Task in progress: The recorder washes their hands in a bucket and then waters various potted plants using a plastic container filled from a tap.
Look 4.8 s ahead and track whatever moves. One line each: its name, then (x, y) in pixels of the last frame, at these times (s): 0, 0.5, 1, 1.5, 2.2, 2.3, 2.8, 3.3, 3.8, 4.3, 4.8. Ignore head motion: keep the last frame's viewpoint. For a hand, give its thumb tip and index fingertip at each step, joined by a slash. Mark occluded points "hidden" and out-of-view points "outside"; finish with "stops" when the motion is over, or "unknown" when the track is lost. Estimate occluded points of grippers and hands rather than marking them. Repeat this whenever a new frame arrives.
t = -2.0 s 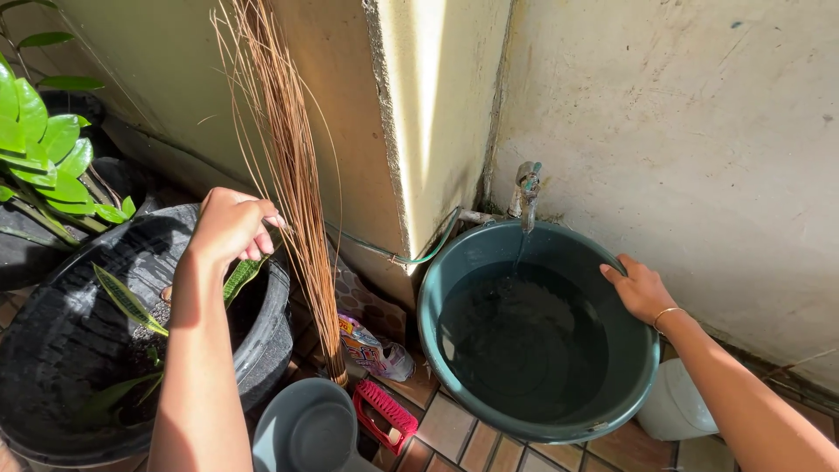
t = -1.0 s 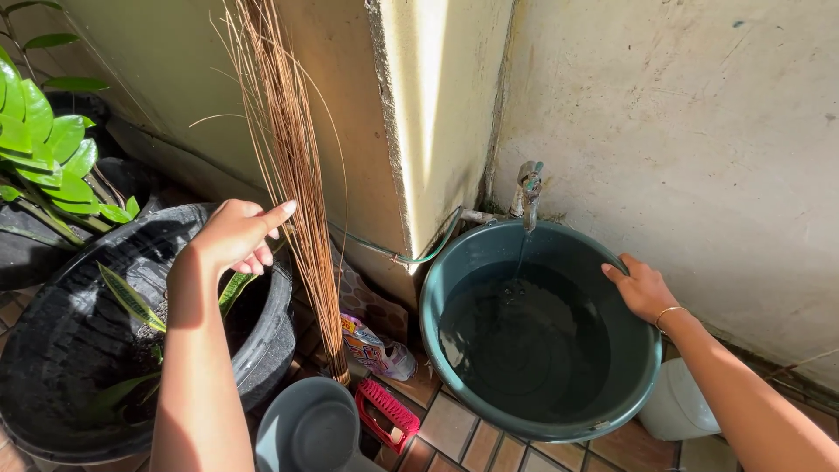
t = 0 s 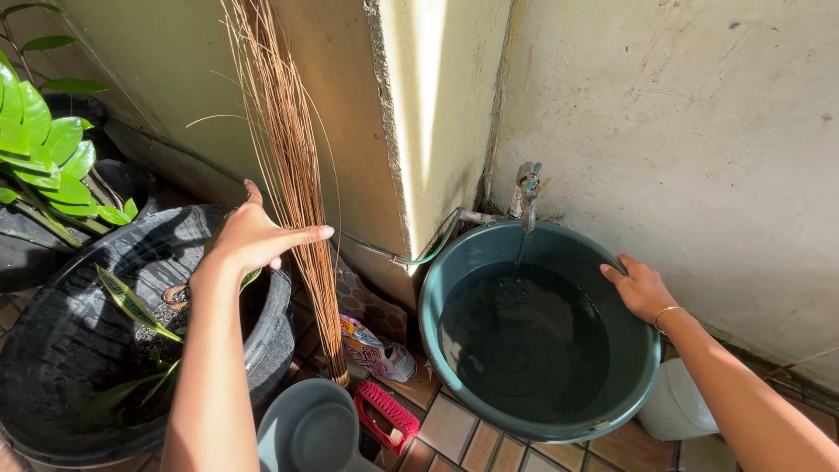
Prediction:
left hand: (328, 235)/(235, 186) (315, 209)/(305, 233) (302, 239)/(218, 195) (389, 250)/(390, 302) (419, 291)/(405, 307) (418, 289)/(401, 302) (425, 290)/(404, 305) (426, 292)/(405, 305) (426, 296)/(406, 303) (428, 298)/(403, 302) (422, 295)/(417, 274)

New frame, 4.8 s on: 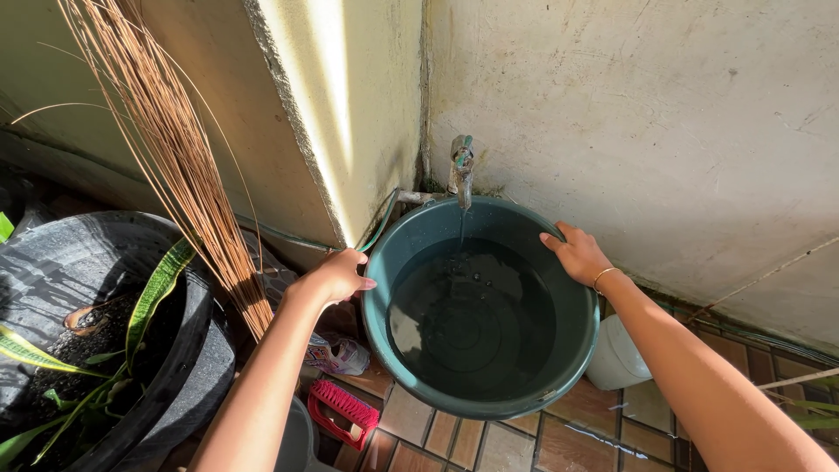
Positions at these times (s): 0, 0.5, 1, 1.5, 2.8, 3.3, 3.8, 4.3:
left hand: (370, 283)/(364, 260) (372, 285)/(364, 263) (373, 287)/(365, 268) (372, 289)/(364, 279) (371, 287)/(361, 265) (371, 288)/(362, 271) (372, 288)/(364, 281) (372, 287)/(362, 274)

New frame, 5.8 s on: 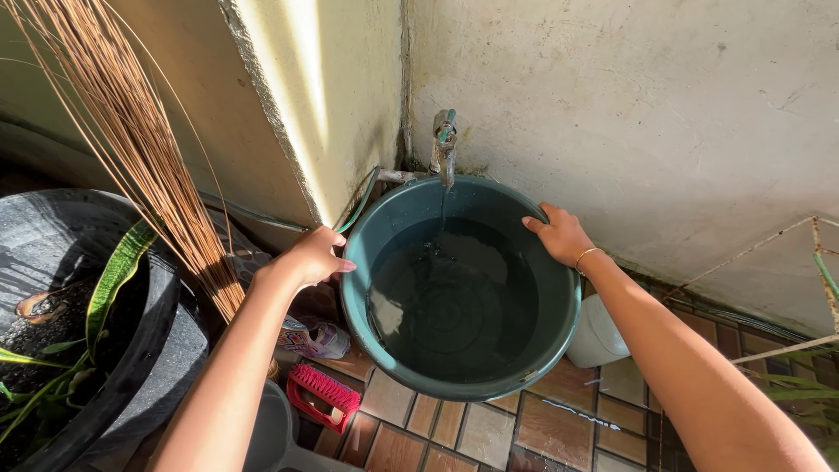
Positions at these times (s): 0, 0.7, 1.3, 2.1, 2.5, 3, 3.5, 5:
right hand: (526, 217)/(534, 222) (526, 220)/(536, 222) (527, 220)/(536, 220) (527, 223)/(542, 210) (527, 228)/(536, 224) (528, 231)/(537, 226) (529, 236)/(536, 228) (529, 240)/(535, 229)

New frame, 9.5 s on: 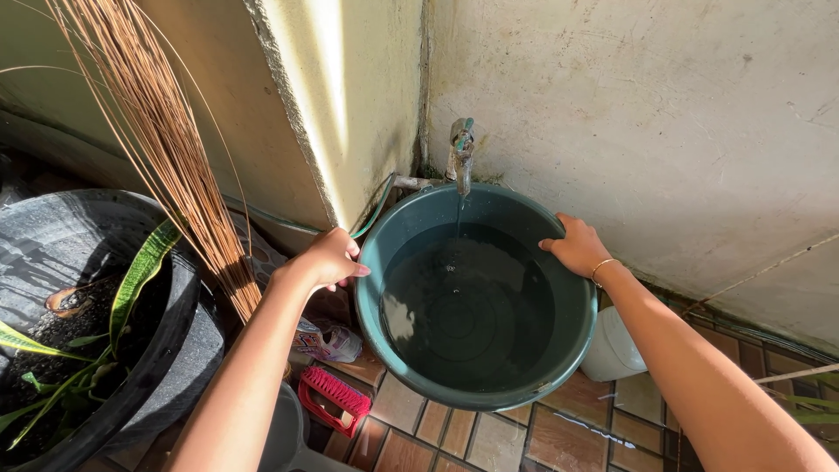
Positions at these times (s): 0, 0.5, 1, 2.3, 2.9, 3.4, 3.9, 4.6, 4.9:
left hand: (368, 274)/(354, 275) (368, 272)/(353, 273) (368, 272)/(352, 272) (365, 277)/(352, 255) (363, 275)/(350, 253) (365, 276)/(350, 258) (363, 276)/(349, 257) (435, 221)/(450, 195) (485, 223)/(512, 171)
right hand: (541, 243)/(548, 229) (542, 242)/(548, 228) (542, 242)/(547, 227) (462, 144)/(460, 111) (473, 223)/(466, 222) (479, 213)/(473, 212) (538, 164)/(549, 204) (385, 203)/(374, 207) (383, 237)/(415, 231)

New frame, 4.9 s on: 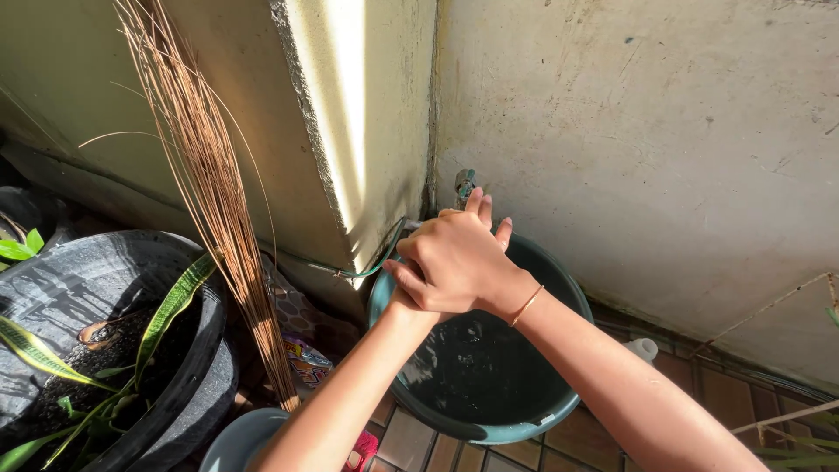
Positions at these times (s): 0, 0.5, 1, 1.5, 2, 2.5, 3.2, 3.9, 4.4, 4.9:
left hand: (489, 263)/(511, 217) (448, 226)/(481, 172) (460, 233)/(472, 172) (482, 249)/(453, 174) (473, 213)/(475, 208) (453, 192)/(441, 191) (409, 194)/(416, 217) (380, 182)/(405, 199) (402, 198)/(414, 204) (397, 189)/(411, 198)
right hand: (397, 275)/(425, 270) (504, 161)/(441, 185) (477, 184)/(436, 195) (465, 183)/(445, 200) (419, 242)/(416, 171) (404, 252)/(426, 175) (445, 260)/(414, 199) (449, 258)/(415, 200) (447, 259)/(413, 200) (440, 265)/(404, 208)

